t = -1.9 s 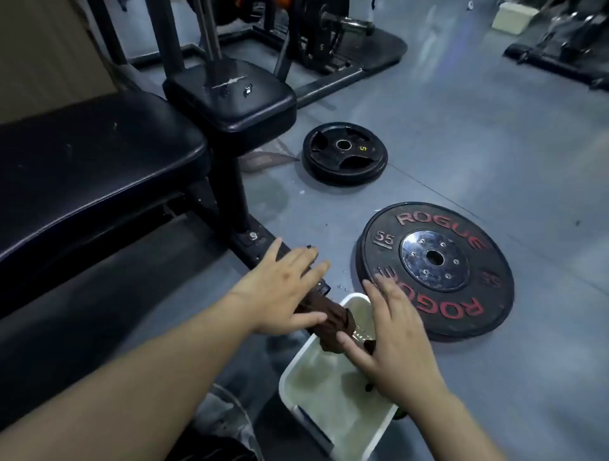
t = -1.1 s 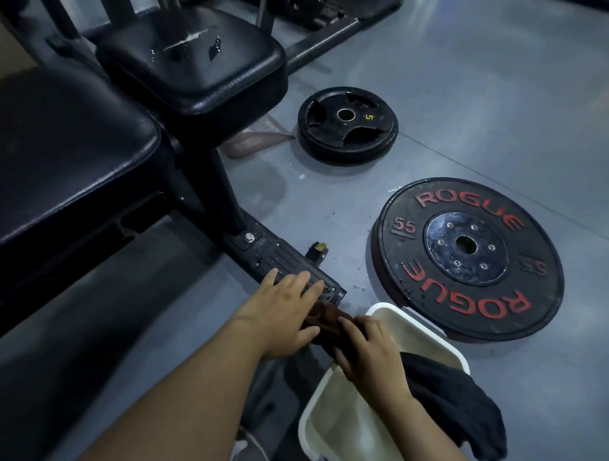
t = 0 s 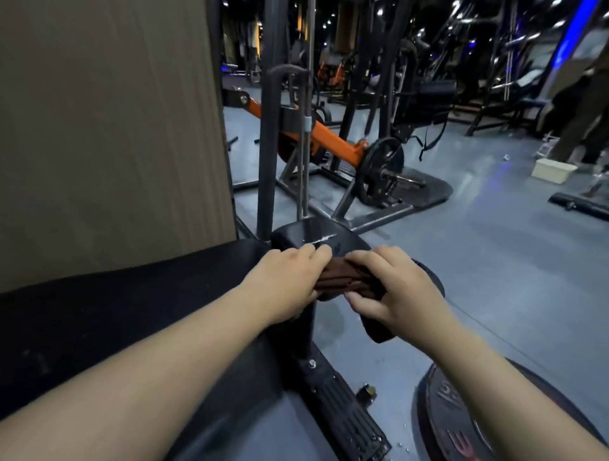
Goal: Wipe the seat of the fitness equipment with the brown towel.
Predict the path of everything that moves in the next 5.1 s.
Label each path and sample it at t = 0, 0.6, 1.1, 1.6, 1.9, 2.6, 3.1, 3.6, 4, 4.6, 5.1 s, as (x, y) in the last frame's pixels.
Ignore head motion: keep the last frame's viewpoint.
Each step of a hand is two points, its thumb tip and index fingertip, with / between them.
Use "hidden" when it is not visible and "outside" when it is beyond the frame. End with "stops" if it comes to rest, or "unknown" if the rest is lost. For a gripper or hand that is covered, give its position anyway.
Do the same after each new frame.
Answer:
brown towel: (345, 279) (316, 249) (289, 237) (305, 224) (314, 238) (284, 236) (317, 224) (320, 257) (334, 253) (346, 247) (337, 245)
left hand: (320, 284)/(322, 255) (291, 276)/(279, 260) (293, 280)/(278, 268) stops
right hand: (348, 292)/(348, 259) (315, 250)/(327, 237) (289, 242)/(290, 232) (304, 230)/(306, 220) (325, 237)/(314, 238) (282, 242)/(278, 234) (321, 224)/(318, 221) (327, 268)/(326, 255) (338, 262)/(340, 249) (352, 250)/(352, 252) (336, 243)/(366, 229)

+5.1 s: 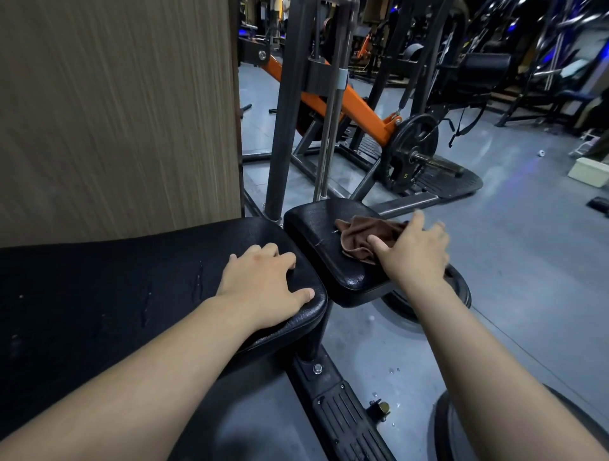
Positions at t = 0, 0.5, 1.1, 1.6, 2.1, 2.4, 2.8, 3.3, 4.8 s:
brown towel: (371, 238) (366, 220) (312, 199) (297, 209) (363, 266) (400, 259) (323, 254) (244, 303) (221, 281)
left hand: (318, 286)/(295, 265) (319, 286)/(298, 264) (317, 284)/(296, 262) (316, 283)/(294, 261) (318, 287)/(295, 264) (314, 285)/(293, 260) (255, 278)/(235, 256) (142, 312)/(132, 280) outside
right hand: (371, 236)/(411, 221) (358, 220)/(380, 214) (302, 197)/(320, 189) (286, 227)/(301, 198) (352, 301)/(366, 263) (405, 276)/(403, 248) (328, 266)/(320, 238) (220, 335)/(232, 273) (201, 315)/(226, 265)

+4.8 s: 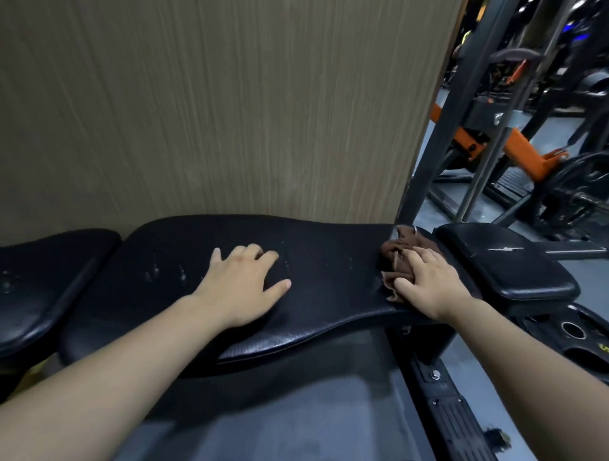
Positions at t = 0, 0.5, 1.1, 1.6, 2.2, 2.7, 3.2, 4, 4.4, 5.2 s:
brown towel: (403, 261) (400, 262) (401, 262) (401, 249) (403, 252) (353, 258) (286, 283) (254, 253) (135, 302) (197, 244)
left hand: (290, 278)/(278, 252) (291, 275)/(279, 248) (255, 261)/(243, 240) (246, 266)/(241, 243) (256, 264)/(250, 245) (234, 277)/(230, 250) (246, 267)/(242, 244) (183, 256)/(179, 235) (99, 264)/(102, 253) (126, 257)/(126, 242)
right hand: (395, 278)/(402, 253) (395, 280)/(398, 249) (397, 281)/(397, 248) (392, 260)/(401, 232) (389, 262)/(401, 234) (340, 272)/(352, 239) (276, 305)/(286, 260) (232, 272)/(259, 231) (106, 347)/(134, 274) (179, 259)/(203, 220)

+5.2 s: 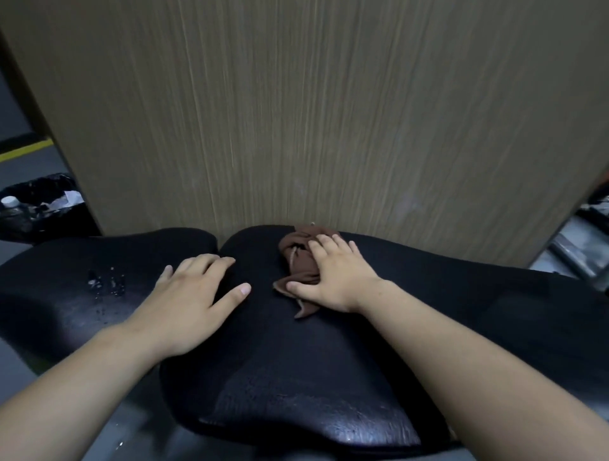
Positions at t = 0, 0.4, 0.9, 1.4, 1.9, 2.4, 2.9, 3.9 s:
brown towel: (304, 266) (475, 291) (528, 366) (342, 378) (237, 313) (223, 246) (308, 245) (534, 283)
left hand: (246, 282)/(235, 255) (316, 305)/(304, 270) (320, 306)/(304, 272) (267, 300)/(253, 268) (205, 293)/(195, 264) (222, 269)/(211, 242) (293, 273)/(282, 245) (458, 315)/(420, 276)
right hand: (288, 283)/(311, 237) (462, 305)/(474, 264) (517, 408)/(519, 335) (296, 454)/(347, 369) (198, 348)/(246, 278) (206, 260)/(231, 231) (295, 249)/(310, 219) (526, 286)/(527, 267)

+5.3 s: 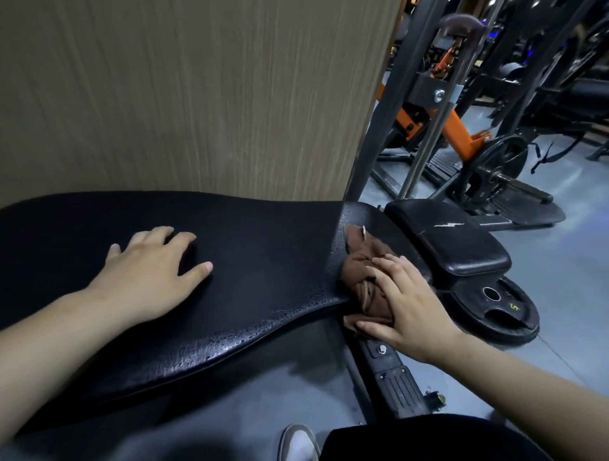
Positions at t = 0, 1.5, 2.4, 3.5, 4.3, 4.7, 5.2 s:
brown towel: (366, 280) outside outside outside outside outside outside
left hand: (212, 259)/(194, 231) outside outside outside outside outside outside
right hand: (354, 321)/(367, 272) outside outside/(0, 202) outside outside outside outside

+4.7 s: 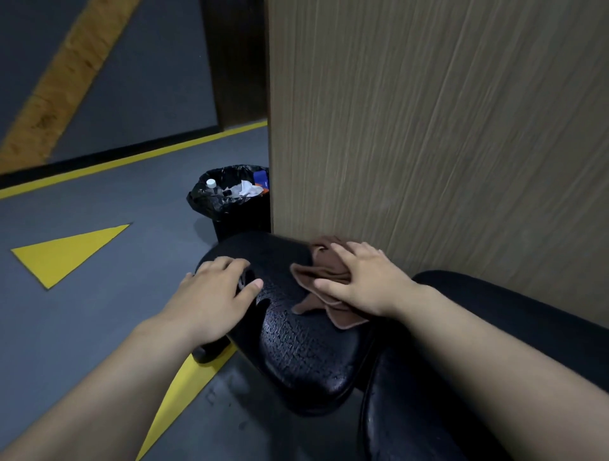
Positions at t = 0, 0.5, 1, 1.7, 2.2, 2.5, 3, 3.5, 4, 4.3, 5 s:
brown towel: (331, 282) (264, 312) (220, 255) (358, 269) (337, 326) (297, 326) (214, 263) (246, 242) (348, 266) (349, 300) (299, 297)
left hand: (260, 278)/(249, 262) (231, 265)/(222, 259) (213, 264)/(201, 246) (264, 285)/(254, 259) (248, 291)/(242, 262) (201, 293)/(199, 269) (185, 297)/(182, 273) (232, 298)/(220, 266) (286, 296)/(269, 255) (287, 297)/(269, 257) (259, 303)/(291, 267)
right hand: (315, 280)/(333, 241) (245, 344)/(255, 273) (199, 260)/(225, 225) (343, 265)/(360, 242) (313, 365)/(342, 294) (258, 394)/(310, 336) (188, 290)/(227, 234) (231, 240)/(251, 230) (330, 264)/(351, 244) (340, 311)/(359, 261) (313, 318)/(290, 254)

